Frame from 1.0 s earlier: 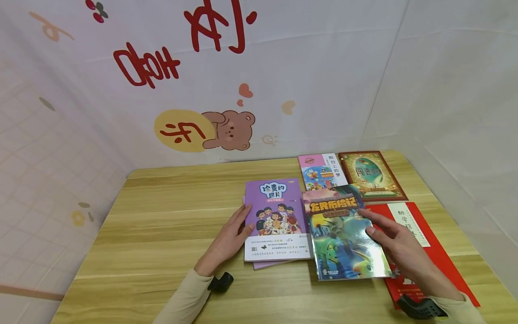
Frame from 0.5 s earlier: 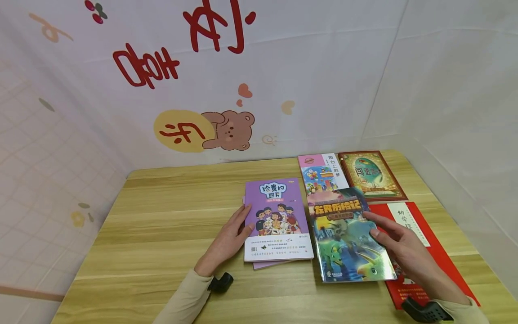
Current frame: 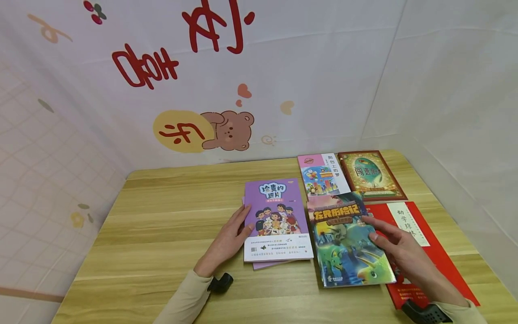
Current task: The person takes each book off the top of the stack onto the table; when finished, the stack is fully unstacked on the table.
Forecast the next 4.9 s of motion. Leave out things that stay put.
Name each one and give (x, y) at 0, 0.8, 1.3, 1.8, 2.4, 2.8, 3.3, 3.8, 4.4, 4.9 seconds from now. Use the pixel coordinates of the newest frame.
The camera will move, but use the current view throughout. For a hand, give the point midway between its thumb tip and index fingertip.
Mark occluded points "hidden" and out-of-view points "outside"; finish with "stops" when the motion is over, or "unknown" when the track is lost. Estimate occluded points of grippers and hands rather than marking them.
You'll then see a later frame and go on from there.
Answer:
green cartoon adventure book: (348, 238) (346, 245) (345, 247) stops
purple book with cartoon children: (276, 219) (276, 219) (276, 219) (276, 219) (276, 219) (276, 219) (276, 219) (272, 220) (260, 222) (244, 222)
right hand: (369, 226) (366, 232) (362, 237) (361, 245) (363, 248) (361, 228) (330, 209) (312, 211) (300, 214) (290, 216)

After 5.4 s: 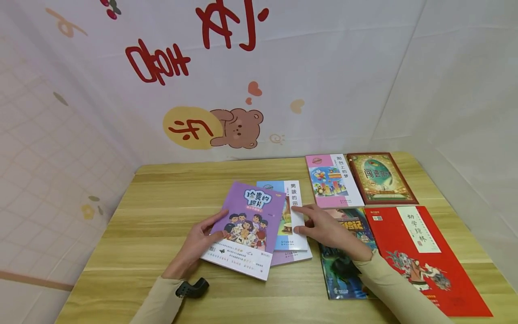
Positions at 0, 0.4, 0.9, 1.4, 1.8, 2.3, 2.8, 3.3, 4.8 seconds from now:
purple book with cartoon children: (247, 228) (244, 226) (228, 215) (204, 205) (184, 198) (172, 193) (167, 188) (167, 190) (172, 197)
left hand: (226, 225) (224, 226) (205, 219) (179, 210) (159, 204) (147, 197) (143, 191) (143, 190) (154, 200)

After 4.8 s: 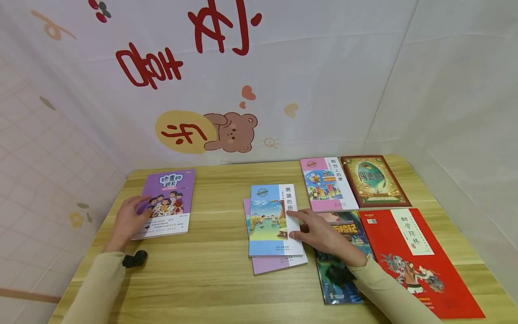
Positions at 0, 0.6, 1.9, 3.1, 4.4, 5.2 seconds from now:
light blue book with countryside cover: (275, 219) (275, 219) (275, 219) (270, 221) (262, 226) (241, 213)
left hand: (146, 205) (177, 199) (246, 220) (256, 226) (248, 231) (224, 223)

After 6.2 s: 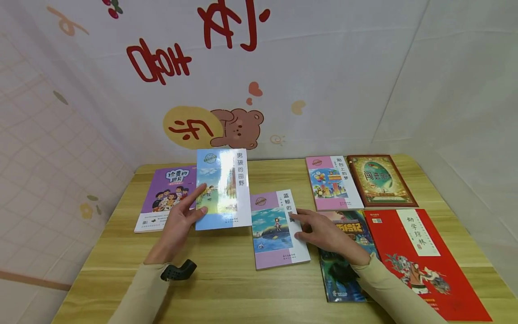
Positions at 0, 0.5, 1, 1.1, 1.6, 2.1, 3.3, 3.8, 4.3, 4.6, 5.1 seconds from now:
left hand: (204, 197) (203, 195) (207, 197) (208, 197) (210, 199) (209, 201) (244, 222) (251, 231) (252, 229) (258, 225) (264, 225)

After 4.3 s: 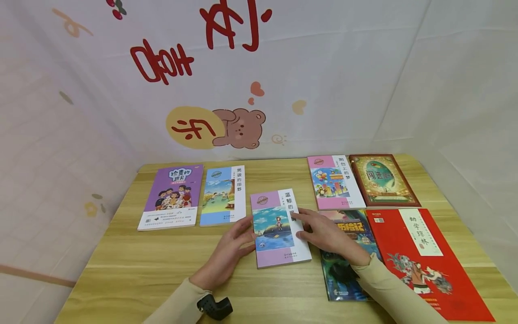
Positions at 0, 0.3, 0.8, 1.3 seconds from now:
pink book with blue whale cover: (279, 227) (280, 225) (280, 221) (277, 200)
left hand: (253, 227) (259, 223) (265, 224) (262, 204)
right hand: (294, 226) (295, 225) (296, 222) (304, 217)

